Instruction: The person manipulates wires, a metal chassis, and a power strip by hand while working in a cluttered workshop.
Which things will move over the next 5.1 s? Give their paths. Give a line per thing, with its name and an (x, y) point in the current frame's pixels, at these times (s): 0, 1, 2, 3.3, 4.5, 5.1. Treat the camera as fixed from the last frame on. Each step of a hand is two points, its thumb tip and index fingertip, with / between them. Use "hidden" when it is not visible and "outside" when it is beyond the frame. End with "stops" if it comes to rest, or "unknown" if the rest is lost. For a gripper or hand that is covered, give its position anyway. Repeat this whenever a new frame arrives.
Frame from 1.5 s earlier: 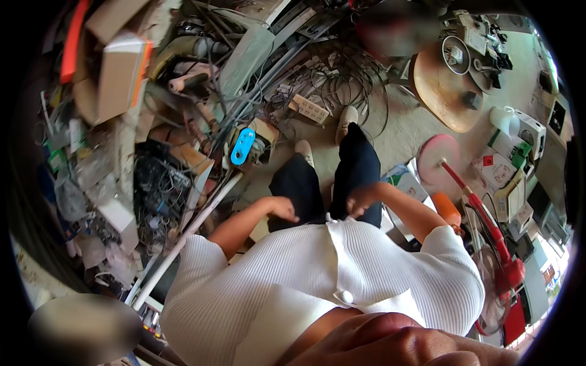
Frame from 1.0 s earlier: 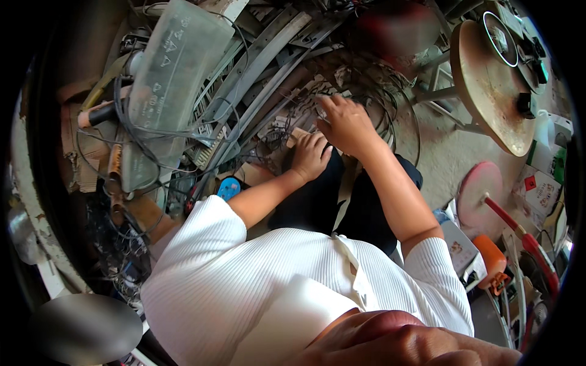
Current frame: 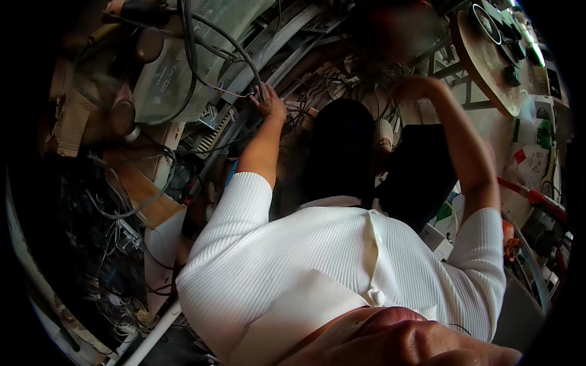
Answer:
slotted metal chassis: hidden hidden (317, 29) (349, 47) (363, 92) (353, 98)
shiny metal mounting plate: hidden hidden hidden (318, 57) (336, 97) (327, 98)
left hand: (281, 98)/(266, 83) (262, 107)/(251, 93) (258, 107)/(249, 93) (258, 102)/(250, 91) (236, 78)/(216, 64) (329, 51)/(330, 40)
right hand: (392, 103)/(389, 89) (343, 47)/(343, 51) (324, 29)/(324, 31) (366, 57)/(366, 57) (380, 108)/(374, 106) (364, 118)/(361, 117)

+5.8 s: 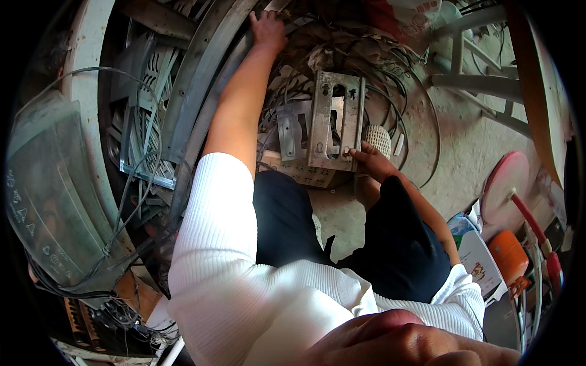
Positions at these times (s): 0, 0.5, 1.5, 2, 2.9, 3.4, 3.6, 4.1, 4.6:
slotted metal chassis: (337, 121) (341, 127) (325, 140) stops
shiny metal mounting plate: (295, 130) (296, 137) (285, 141) stops
long gray metal bar: hidden hidden (294, 47) (286, 56) (304, 51) (329, 90) (337, 114) (335, 122) (342, 122)
left hand: (281, 36)/(275, 23) (289, 58)/(280, 43) (277, 65)/(275, 60) (275, 72)/(275, 71) (223, 101)/(242, 97) (251, 104)/(258, 104) (274, 115)/(277, 116) (293, 123)/(299, 125) (283, 121)/(286, 116)
right hand: (353, 150)/(349, 146) (359, 155)/(355, 146) (330, 179)/(340, 180) (310, 44)/(319, 38) outside (551, 129)/(519, 63) (567, 167)/(545, 104) (567, 179)/(557, 143) (549, 150)/(541, 137)

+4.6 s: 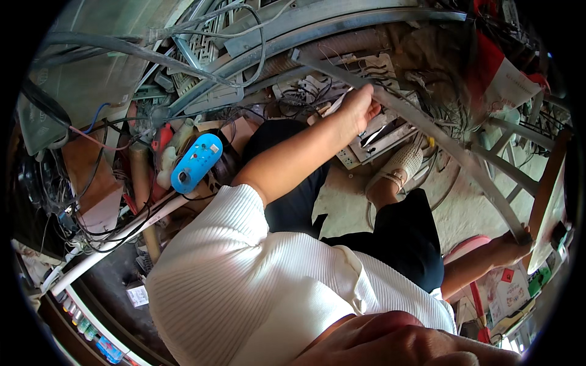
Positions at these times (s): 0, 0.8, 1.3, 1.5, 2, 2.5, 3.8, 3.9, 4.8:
long gray metal bar: (426, 126) (400, 76) (452, 94) (448, 79) (504, 63) (517, 118) (470, 167) (465, 166) (460, 113)
left hand: (373, 91)/(378, 89) (363, 51)/(367, 44) (372, 54)/(379, 49) (381, 56)/(389, 52) (406, 64)/(401, 58) (399, 79)/(395, 69) (353, 39)/(349, 35) (345, 37)/(342, 35) (347, 93)/(340, 91)
right hand: (530, 239)/(527, 229) (459, 193)/(453, 188) (439, 145)/(456, 134) (437, 141)/(454, 128) (439, 136)/(447, 134) (466, 172)/(463, 177) (446, 196)/(448, 198) (444, 196)/(445, 199) (421, 129)/(416, 132)

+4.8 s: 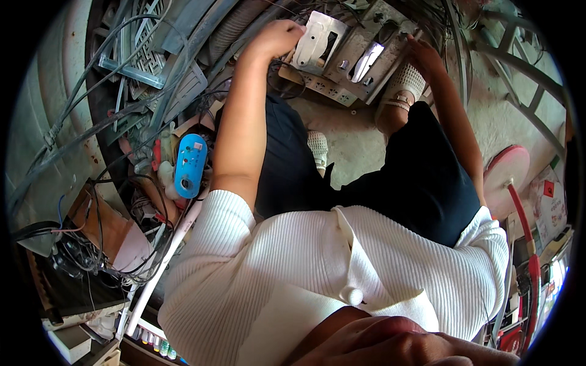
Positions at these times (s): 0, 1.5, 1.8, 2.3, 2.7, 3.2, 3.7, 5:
slotted metal chassis: (374, 52) (391, 52) (373, 54) (362, 51) (355, 44) (353, 46) (360, 58) (362, 61)
shiny metal mounting plate: (319, 42) (332, 62) (333, 38) (334, 38) (329, 29) (327, 31) (334, 48) (340, 50)
left hand: (305, 30)/(298, 31) (309, 60)/(308, 61) (317, 55)/(322, 58) (332, 59)/(321, 56) (325, 54)/(306, 50) (325, 56)/(304, 51) (335, 82)/(315, 76) (354, 99)/(329, 89)
right hand: (409, 38)/(406, 42) (431, 47)/(422, 43) (413, 53)/(408, 51) (388, 18)/(390, 22) outside outside outside outside

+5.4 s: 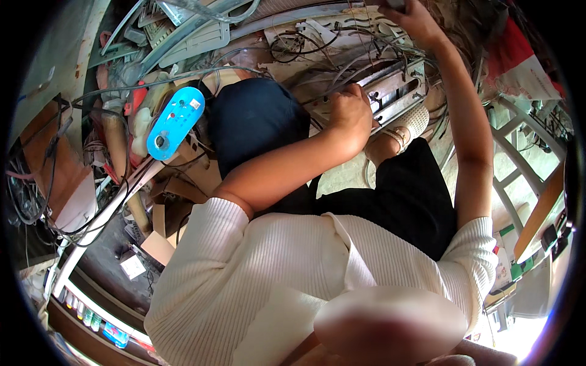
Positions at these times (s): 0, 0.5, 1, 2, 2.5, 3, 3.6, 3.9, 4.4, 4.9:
short silver metal bar: hidden hidden hidden outside outside outside (290, 0) (301, 20) (352, 33) (408, 60)
small black block: (395, 5) (342, 53) (341, 46) outside outside outside (404, 32) (429, 62) (456, 98) (428, 155)
left hand: (372, 126)/(356, 88) (368, 125)/(353, 89) (368, 123)/(355, 89) (375, 101)/(358, 77) (365, 29)/(344, 16) outside (220, 21)/(231, 6) (238, 13)/(257, 2) (318, 4)/(323, 2) (400, 39)/(392, 27)
right hand: (381, 10)/(386, 7) (355, 58)/(354, 52) (347, 39)/(346, 37) outside outside outside (387, 34)/(398, 28) (427, 51)/(428, 43) (458, 102)/(461, 91) (434, 154)/(433, 149)

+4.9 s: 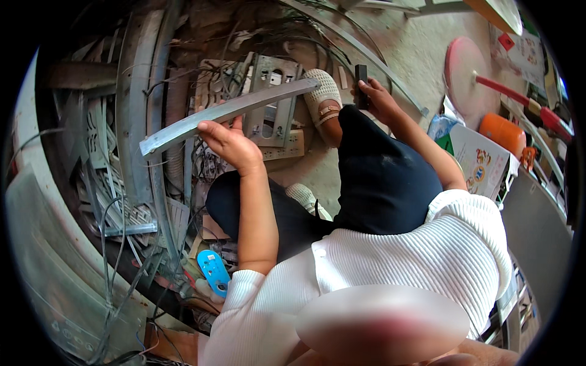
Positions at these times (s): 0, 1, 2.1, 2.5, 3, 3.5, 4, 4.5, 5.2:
short silver metal bar: (229, 109) (243, 101) (248, 107) (244, 101) (244, 95) (227, 120) (233, 127) (225, 134) hidden
small black block: (362, 85) (380, 52) hidden hidden hidden hidden hidden hidden hidden
left hand: (199, 126)/(200, 110) (194, 129)/(208, 111) (226, 129)/(236, 117) (226, 122)/(232, 117) (229, 114)/(233, 115) (253, 108)/(251, 113) (266, 94)/(269, 93) (248, 100)/(251, 100) (194, 127)/(192, 125)
right hand: (362, 79)/(358, 76) (388, 63)/(387, 51) (319, 45)/(308, 46) (322, 40)/(311, 43) (321, 30)/(308, 33) (245, 53)/(243, 49) (236, 81)/(237, 77) (236, 82)/(230, 77) (303, 98)/(298, 90)

